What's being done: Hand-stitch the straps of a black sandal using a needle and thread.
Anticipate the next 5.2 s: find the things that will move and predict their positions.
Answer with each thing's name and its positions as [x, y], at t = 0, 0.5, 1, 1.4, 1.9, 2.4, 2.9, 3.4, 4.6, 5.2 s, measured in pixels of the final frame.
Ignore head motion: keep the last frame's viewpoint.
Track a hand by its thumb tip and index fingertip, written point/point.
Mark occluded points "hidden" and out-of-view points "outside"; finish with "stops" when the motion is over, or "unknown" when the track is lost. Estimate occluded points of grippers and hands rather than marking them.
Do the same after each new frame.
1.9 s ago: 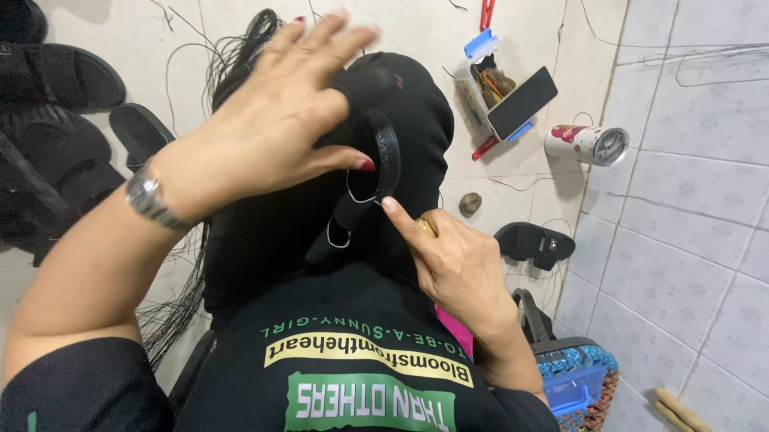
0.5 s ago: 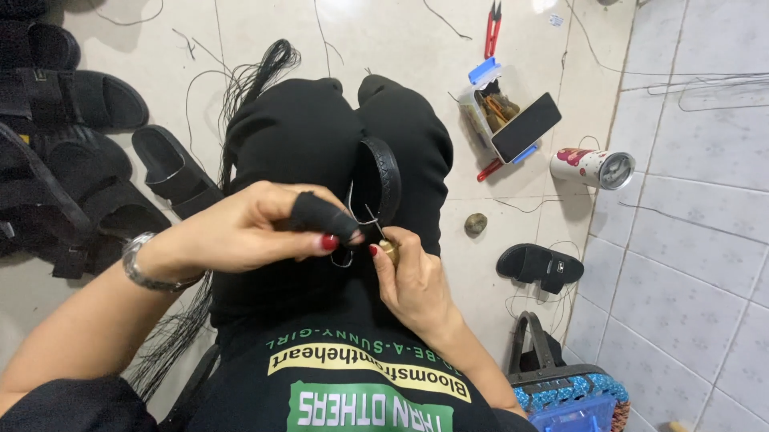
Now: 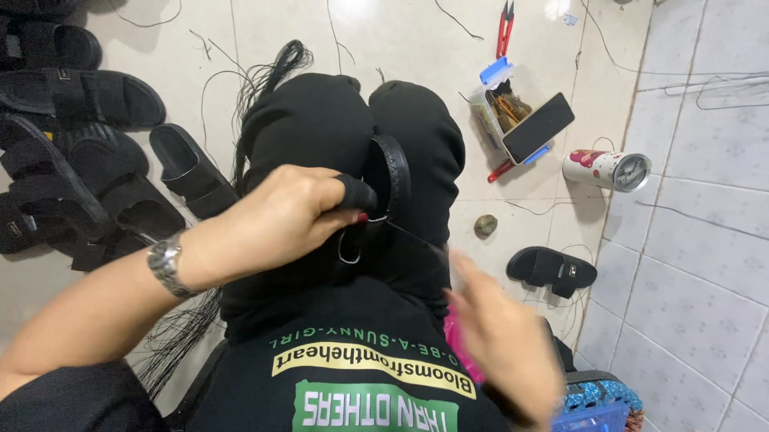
black sandal with white-edged straps: [377, 198] [369, 199] [366, 206] [366, 206] [372, 205] [368, 216] [373, 216] [379, 215] [375, 198] [368, 199]
wooden-handled stitching awl: [459, 274] [451, 256] [648, 281] [446, 263] [431, 249] [440, 234] [441, 231] [426, 230] [400, 236] [453, 257]
black stitching thread: [415, 238] [408, 224] [419, 221] [399, 224] [385, 224] hidden hidden hidden [370, 216] [395, 230]
left hand: [358, 217]/[356, 212] [340, 199]/[354, 187] [222, 105]/[200, 122] [324, 216]/[299, 227] [347, 158]/[343, 183] [374, 197]/[341, 162] [391, 200]/[365, 150] [405, 192]/[369, 144] [356, 206]/[319, 212] [332, 195]/[346, 172]
right hand: [440, 293]/[439, 251] [432, 232]/[433, 229] [653, 246]/[666, 250] [436, 256]/[442, 217] [399, 230]/[399, 224] [441, 236]/[404, 214] [448, 236]/[408, 211] [425, 242]/[406, 209] [393, 241]/[400, 224] [412, 255]/[417, 237]

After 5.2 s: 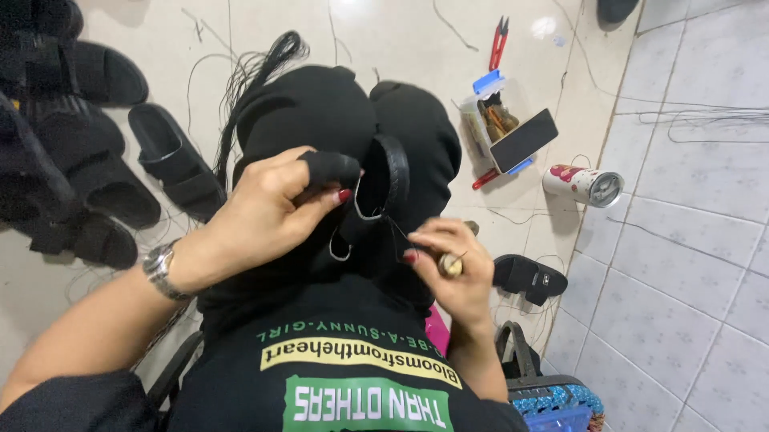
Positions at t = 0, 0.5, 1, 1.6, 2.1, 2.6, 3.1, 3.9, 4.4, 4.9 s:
black sandal with white-edged straps: [370, 202] [374, 204] [369, 209] [377, 201] [361, 198] [367, 208] [330, 179] [389, 195] [392, 201] [402, 201]
wooden-handled stitching awl: [451, 264] [477, 272] [453, 255] [430, 240] [400, 207] [400, 212] [510, 260] [475, 242] [425, 218] [423, 212]
black stitching thread: [396, 234] [405, 238] [422, 226] [387, 220] [336, 196] [302, 180] [280, 170] [315, 188] [358, 210] [362, 215]
left hand: [338, 195]/[354, 174] [351, 206]/[354, 203] [129, 112]/[124, 112] [363, 197]/[359, 221] [348, 273]/[302, 259] [348, 279]/[311, 270] [234, 184]/[250, 172] [386, 179]/[390, 147] [403, 177]/[382, 152] [420, 174]/[396, 149]
right hand: [411, 260]/[416, 242] [438, 284]/[433, 280] outside/[743, 244] [395, 225]/[397, 234] [390, 182]/[412, 125] [382, 198]/[408, 150] [498, 262]/[498, 254] [460, 233]/[449, 203] [436, 228]/[412, 198] [429, 227]/[414, 197]

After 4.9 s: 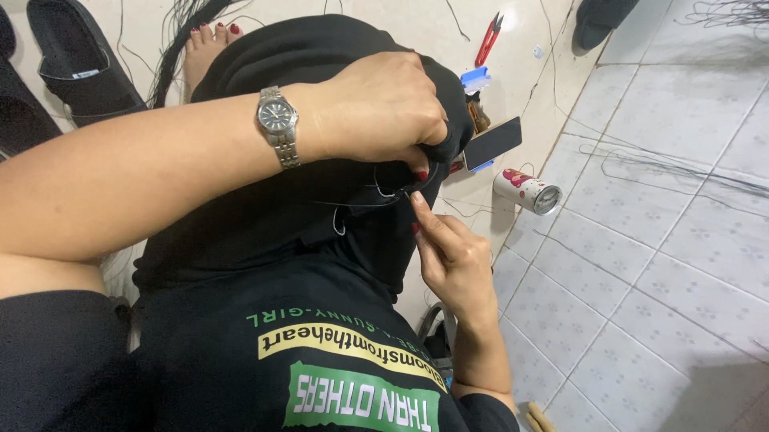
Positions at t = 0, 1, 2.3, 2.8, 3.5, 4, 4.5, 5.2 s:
black sandal with white-edged straps: [384, 190] [408, 192] [401, 194] [399, 198] [398, 201] [398, 203] [383, 202] [377, 208]
wooden-handled stitching awl: [421, 214] [421, 229] [463, 251] [451, 247] [432, 243] [417, 313] [448, 241] [429, 236]
black stitching thread: [348, 204] [414, 211] [412, 230] [405, 227] [394, 223] [388, 277] [332, 189] [360, 210]
left hand: [421, 170]/[401, 137] [369, 248]/[379, 242] [391, 218]/[377, 202] [333, 215]/[335, 159] [381, 223]/[328, 231] [395, 217]/[391, 241] [261, 63]/[193, 44] [416, 192]/[405, 150]
right hand: [422, 230]/[416, 197] [420, 233]/[424, 225] [426, 248]/[430, 254] [430, 244]/[431, 247] [397, 224]/[402, 225] [382, 306]/[373, 300] [439, 241]/[423, 217] [428, 253]/[428, 219]

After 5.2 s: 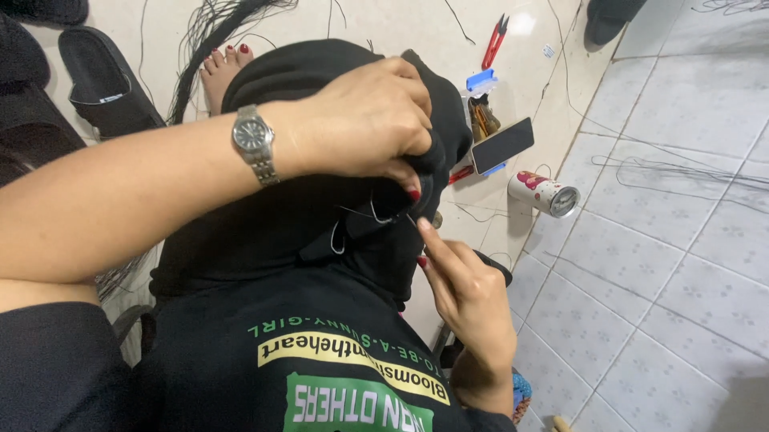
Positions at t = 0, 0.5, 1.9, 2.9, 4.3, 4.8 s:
wooden-handled stitching awl: [423, 236] [415, 224] [468, 270] [642, 326] [445, 242] [454, 245]
black stitching thread: [354, 211] hidden [416, 236] [395, 223] hidden [360, 215]
left hand: [410, 192]/[398, 150] [406, 205]/[385, 161] [386, 225]/[396, 172] unknown
right hand: [424, 254]/[421, 219] [412, 245]/[415, 219] [434, 273]/[429, 271] [674, 316]/[699, 324] [441, 248]/[426, 226] [456, 252]/[423, 215]

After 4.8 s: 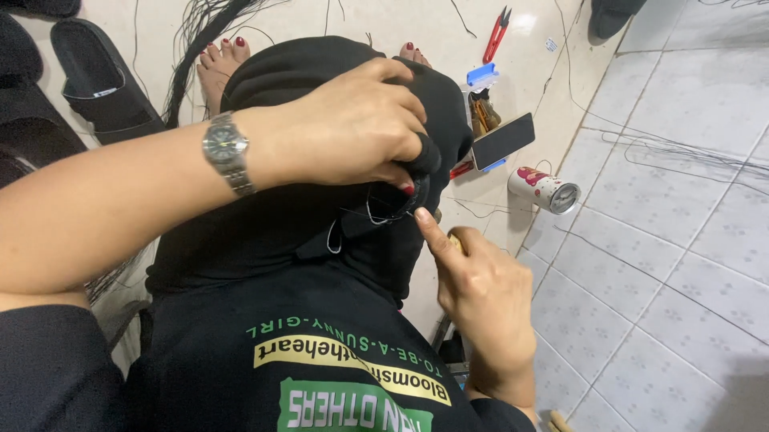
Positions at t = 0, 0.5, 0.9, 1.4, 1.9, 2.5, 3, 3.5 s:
black sandal with white-edged straps: [379, 206] [381, 207] [381, 205] [394, 201] [398, 203] [397, 203] [395, 205] [380, 213]
wooden-handled stitching awl: [454, 242] [429, 233] [411, 212] [421, 226] [467, 266] [470, 269] [465, 255] [666, 331]
black stitching thread: [358, 212] [358, 216] [359, 213] [386, 221] [423, 234] [414, 240] [398, 223] [416, 227]
left hand: [405, 192]/[388, 160] [417, 195]/[388, 157] [413, 186]/[385, 150] [353, 242]/[371, 222] [392, 244]/[396, 215] [392, 223]/[403, 165] [360, 220]/[352, 216] [13, 12]/[26, 12]
right hand: [456, 249]/[422, 212] [434, 253]/[426, 220] [415, 236]/[414, 213] [426, 238]/[428, 223] [447, 271]/[441, 238] [429, 276]/[428, 266] [438, 247]/[421, 246] [697, 342]/[729, 332]

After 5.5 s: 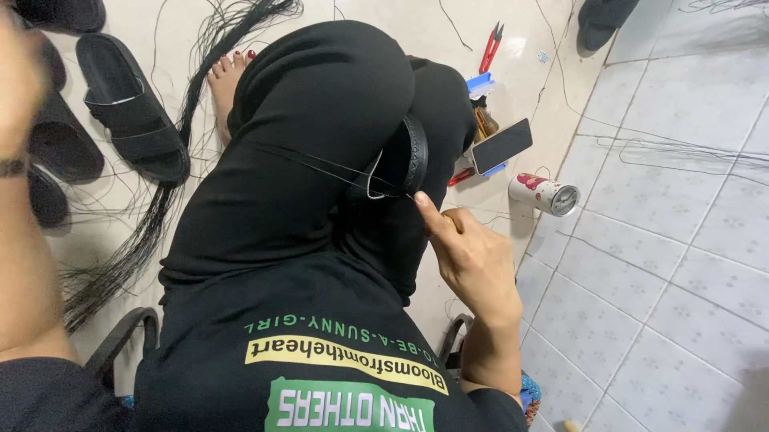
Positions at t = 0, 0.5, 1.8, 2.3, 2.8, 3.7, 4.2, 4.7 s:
black sandal with white-edged straps: [390, 178] [397, 178] [406, 178] [409, 182] [413, 173] [398, 175] stops
wooden-handled stitching awl: [442, 221] [449, 227] [422, 215] [427, 214] [470, 254] [446, 231] [442, 232] [447, 226]
black stitching thread: hidden [392, 196] [397, 199] [399, 200] [430, 212] [393, 200] [327, 160] [284, 78]
right hand: [439, 221]/[422, 197] [447, 231]/[430, 193] [418, 231]/[422, 208] [424, 222]/[426, 208] [469, 276]/[463, 236] [448, 246]/[450, 221] [443, 241]/[438, 208] [447, 231]/[425, 199]

